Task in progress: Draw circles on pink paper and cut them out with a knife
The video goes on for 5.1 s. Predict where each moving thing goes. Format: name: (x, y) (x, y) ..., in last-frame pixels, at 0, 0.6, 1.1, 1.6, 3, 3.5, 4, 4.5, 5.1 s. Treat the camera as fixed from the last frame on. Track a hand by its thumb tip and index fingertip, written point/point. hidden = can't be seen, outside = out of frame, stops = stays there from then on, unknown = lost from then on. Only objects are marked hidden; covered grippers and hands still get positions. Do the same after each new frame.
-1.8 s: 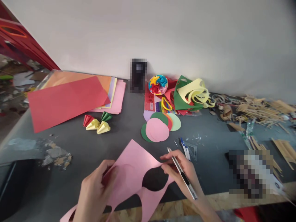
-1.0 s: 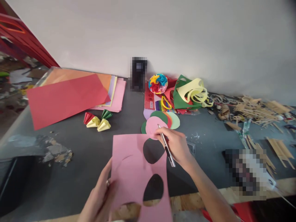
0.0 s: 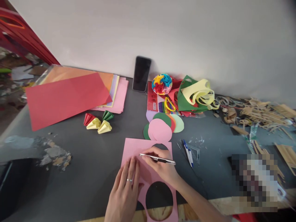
pink paper sheet with circular holes: (146, 176) (147, 175) (147, 175) (147, 171) hidden (148, 173) (152, 179) (149, 181) (145, 182)
silver craft knife: (159, 159) (158, 163) (163, 169) (166, 179) (157, 189) (170, 192) (173, 185) (170, 186) (177, 183)
right hand: (144, 156)/(141, 154) (146, 157)/(141, 159) (152, 162)/(145, 162) (156, 168)/(151, 170) (155, 181)/(153, 185) (161, 176)/(155, 171) (165, 169)/(164, 163) (160, 170)/(162, 172) (162, 170)/(165, 170)

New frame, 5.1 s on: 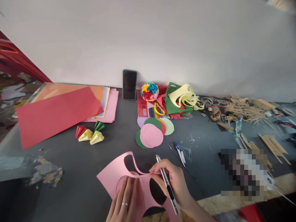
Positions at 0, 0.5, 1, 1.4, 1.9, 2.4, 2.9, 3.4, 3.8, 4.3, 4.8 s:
pink paper sheet with circular holes: (138, 188) (138, 186) (138, 179) stops
silver craft knife: (167, 184) (147, 180) (151, 170) (149, 164) (150, 167) (152, 173) (155, 177) (162, 183) (162, 192) (161, 208) (157, 214)
left hand: (133, 201)/(137, 184) (129, 196)/(132, 183) (136, 196)/(134, 180) (127, 198)/(134, 177) (125, 201)/(135, 177) (125, 198)/(135, 177) (126, 199)/(134, 177) (128, 197)/(138, 177) (130, 199)/(140, 177) (130, 197)/(143, 179) (130, 199)/(144, 181)
right hand: (153, 173)/(155, 173) (142, 169)/(136, 172) (138, 171)/(136, 174) (139, 169)/(137, 170) (139, 169)/(137, 172) (141, 170)/(139, 176) (143, 174)/(143, 177) (149, 178)/(147, 181) (150, 183)/(148, 185) (151, 191)/(149, 194) (153, 196)/(154, 209)

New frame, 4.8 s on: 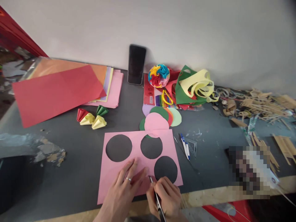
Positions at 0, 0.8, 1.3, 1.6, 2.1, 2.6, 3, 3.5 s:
silver craft knife: (157, 200) (146, 202) (151, 196) (154, 192) (159, 187) (157, 184) (155, 182) (164, 186)
left hand: (131, 183)/(146, 170) (134, 184)/(146, 169) (133, 188)/(146, 169) (130, 184)/(142, 167) (129, 180)/(142, 166) (131, 179)/(141, 166) (131, 181)/(142, 169) (128, 184)/(128, 171)
right hand: (154, 184)/(155, 196) (145, 193)/(146, 194) unknown

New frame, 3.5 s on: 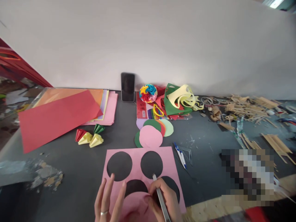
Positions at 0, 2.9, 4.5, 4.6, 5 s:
pink paper sheet with circular holes: (140, 178) (130, 192) (131, 206) (133, 205) (134, 205)
silver craft knife: (161, 199) (161, 187) hidden outside (161, 167)
left hand: (126, 201)/(124, 185) (104, 200)/(105, 184) (111, 204)/(132, 187) (115, 207)/(134, 188) (128, 205)/(141, 185)
right hand: (151, 190)/(151, 195) (154, 177)/(145, 169) unknown

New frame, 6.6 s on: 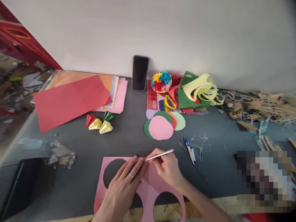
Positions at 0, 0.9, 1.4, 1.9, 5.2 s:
pink paper sheet with circular holes: (141, 190) (141, 187) (140, 188) (141, 187) (141, 174)
silver craft knife: (160, 155) (163, 155) (165, 153) (163, 183) (197, 190)
right hand: (151, 157)/(148, 161) (155, 156)/(153, 160) (155, 156)/(154, 159) (152, 185)/(152, 180) (177, 190)/(179, 186)

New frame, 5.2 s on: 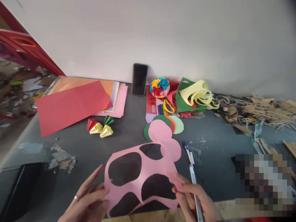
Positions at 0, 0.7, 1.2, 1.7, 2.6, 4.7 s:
pink paper sheet with circular holes: (141, 178) (136, 178) (133, 178) (132, 183) (142, 190) (197, 97)
silver craft knife: (196, 192) (181, 196) (172, 198) (155, 202) (172, 189) (223, 115)

